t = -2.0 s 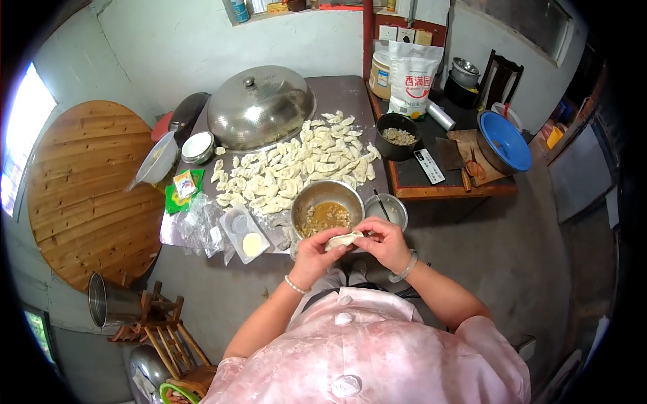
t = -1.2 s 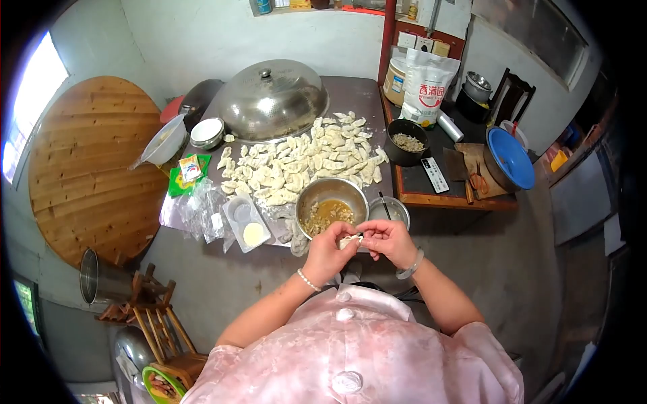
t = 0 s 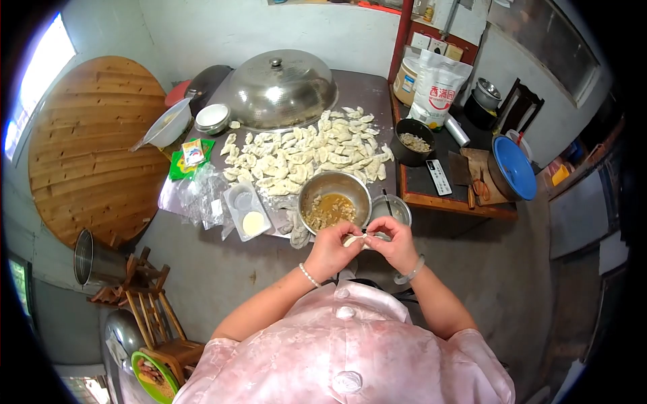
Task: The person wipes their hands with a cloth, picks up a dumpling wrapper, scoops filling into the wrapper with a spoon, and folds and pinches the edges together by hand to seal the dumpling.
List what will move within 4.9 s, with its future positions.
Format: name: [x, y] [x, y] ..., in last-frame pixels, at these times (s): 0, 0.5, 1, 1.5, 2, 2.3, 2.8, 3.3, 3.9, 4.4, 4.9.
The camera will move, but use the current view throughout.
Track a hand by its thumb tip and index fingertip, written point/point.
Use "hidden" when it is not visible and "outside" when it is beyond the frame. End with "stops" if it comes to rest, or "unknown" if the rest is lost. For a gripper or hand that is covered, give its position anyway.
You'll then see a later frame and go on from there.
folded dumpling: [355, 239] [362, 241] [365, 234] [363, 237] [360, 240] [360, 240] [359, 232] [347, 240] [344, 232] [354, 226] [335, 217]
grey cloth: [296, 229] [296, 229] [296, 229] [296, 229] [296, 229] [296, 229] [296, 229] [296, 229] [296, 229] [289, 219] [302, 233]
left hand: [361, 240]/[358, 236] [362, 247]/[361, 215] [359, 241]/[359, 224] [357, 239]/[354, 235] [359, 241]/[356, 237] [353, 239]/[351, 234] [346, 238]/[345, 228] [335, 235]/[336, 234] [337, 241]/[332, 227] [304, 243]/[293, 220] [299, 240]/[300, 231]
right hand: [366, 239]/[368, 237] [374, 233]/[370, 227] [374, 233]/[371, 230] [365, 236]/[365, 231] [365, 235]/[365, 233] [364, 233]/[360, 226] [358, 239]/[356, 227] [345, 237]/[344, 233] [342, 226]/[340, 220] [349, 227]/[347, 215] [332, 217]/[330, 205]

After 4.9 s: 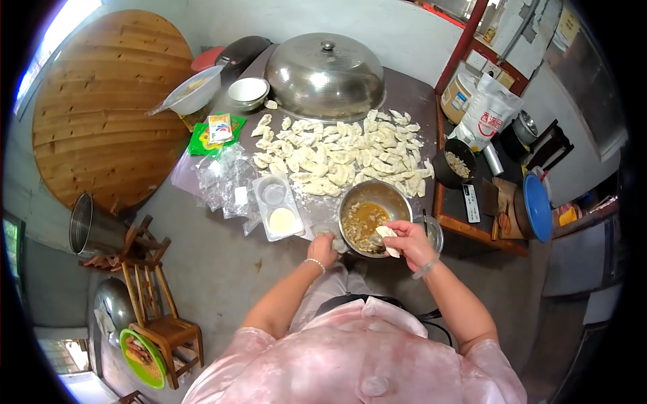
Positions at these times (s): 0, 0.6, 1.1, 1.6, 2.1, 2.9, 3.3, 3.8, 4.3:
folded dumpling: [388, 240] [400, 240] [425, 235] [442, 222] [420, 231] [337, 211] [309, 174] [323, 164] [321, 167]
grey cloth: [332, 238] [319, 212] [323, 216] stops
metal spoon: [377, 241] [377, 241] [377, 241] [377, 241] [377, 241] [392, 243] stops
left hand: [331, 249]/[333, 240] [336, 230]/[331, 212] [356, 240]/[352, 226] [357, 242]/[353, 231] [368, 253]/[363, 237] [346, 219]/[340, 203] [318, 180]/[310, 172] [327, 171]/[320, 160] [319, 171]/[316, 165]
right hand: [386, 240]/[384, 226] [396, 241]/[395, 229] [422, 234]/[421, 222] [440, 218]/[440, 213] [417, 231]/[416, 220] [414, 232]/[411, 220] [422, 243]/[419, 238] [424, 249]/[422, 245] [425, 248]/[423, 244]

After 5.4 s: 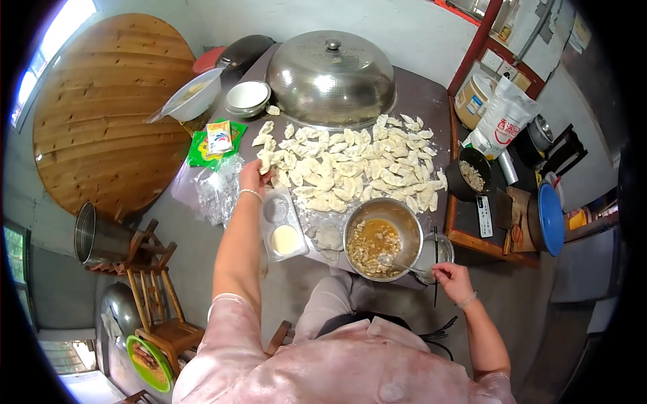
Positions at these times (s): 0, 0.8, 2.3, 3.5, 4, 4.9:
folded dumpling: [264, 165] [251, 178] stops
metal spoon: [404, 266] [403, 266] [408, 270] [408, 270] [394, 271] [402, 284]
round dumpling wrapper: hidden hidden hidden [287, 239] [325, 247] [425, 281]
left hand: [261, 160]/[263, 160] [245, 179]/[245, 175] [280, 227]/[278, 225] [282, 231]/[284, 223] [316, 234]/[321, 221] [375, 268]/[380, 267]
right hand: [438, 272]/[435, 268] [440, 275]/[436, 271] [447, 283]/[444, 280] [445, 282]/[442, 279] [407, 276]/[405, 270] [436, 269]/[432, 265]

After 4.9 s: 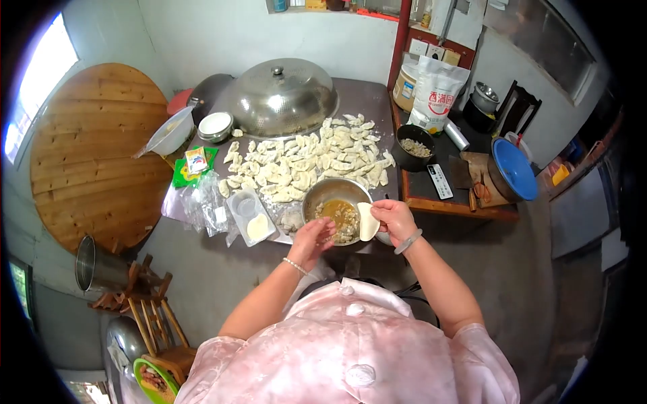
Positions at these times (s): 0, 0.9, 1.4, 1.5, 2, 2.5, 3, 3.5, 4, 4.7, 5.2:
metal spoon: [350, 231] [354, 230] [356, 229] [355, 230] [342, 232] [336, 233] [342, 222] [347, 217] [330, 221] [329, 229] [327, 230]
round dumpling wrapper: [367, 221] [324, 234] [297, 248] [296, 246] [306, 247] stops
left hand: [320, 219]/[328, 221] [305, 205]/[342, 197] [281, 233]/[302, 230] [282, 232]/[301, 229] [294, 235]/[309, 230] stops
right hand: [372, 208]/[369, 207] [334, 220]/[333, 218] [366, 219]/[376, 218] [366, 225]/[378, 224] [352, 236]/[352, 239] [345, 232]/[343, 237] [353, 226]/[355, 231] [358, 221]/[359, 223] [339, 224]/[340, 227] [340, 238]/[339, 240] [337, 236]/[339, 238]

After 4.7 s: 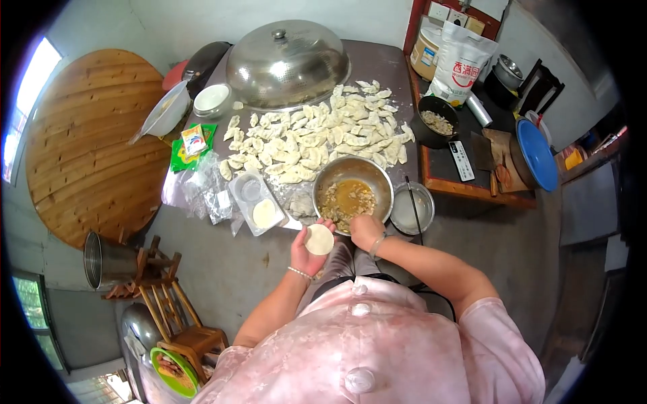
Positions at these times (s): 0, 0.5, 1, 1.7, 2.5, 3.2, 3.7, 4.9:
metal spoon: [344, 218] [341, 219] [348, 220] [371, 209] [356, 221] [356, 220] [354, 227] [347, 206]
round dumpling wrapper: [318, 239] [320, 240] [322, 232] [326, 220] [335, 212] [304, 233] [302, 234] [304, 229]
right hand: [355, 229]/[355, 230] [353, 227]/[355, 229] [359, 223]/[360, 228] [384, 214]/[379, 220] [378, 242]/[374, 231] [365, 229]/[365, 229] [369, 224]/[369, 228] [365, 214]/[361, 214]

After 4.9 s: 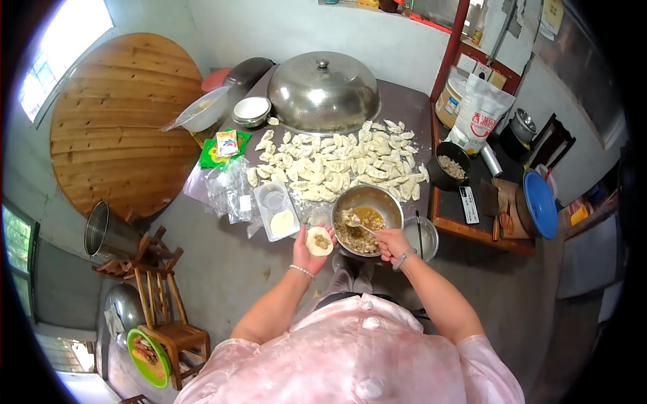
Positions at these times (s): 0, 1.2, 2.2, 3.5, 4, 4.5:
metal spoon: [362, 226] [376, 224] [378, 247] [378, 247] hidden hidden
round dumpling wrapper: [319, 240] [341, 231] [341, 244] [347, 242] [365, 247] [361, 244]
black chopstick: [420, 237] [420, 237] [422, 232] [429, 247] [400, 254] [399, 258]
left hand: [301, 226]/[322, 224] [324, 214]/[346, 212] [322, 225]/[348, 225] [328, 222]/[355, 222] [345, 223]/[377, 225] [339, 222]/[373, 222]
right hand: [377, 235]/[374, 235] [396, 231]/[391, 233] [419, 246]/[423, 241] [439, 260]/[435, 253] [417, 266]/[410, 257] [417, 267]/[410, 258]

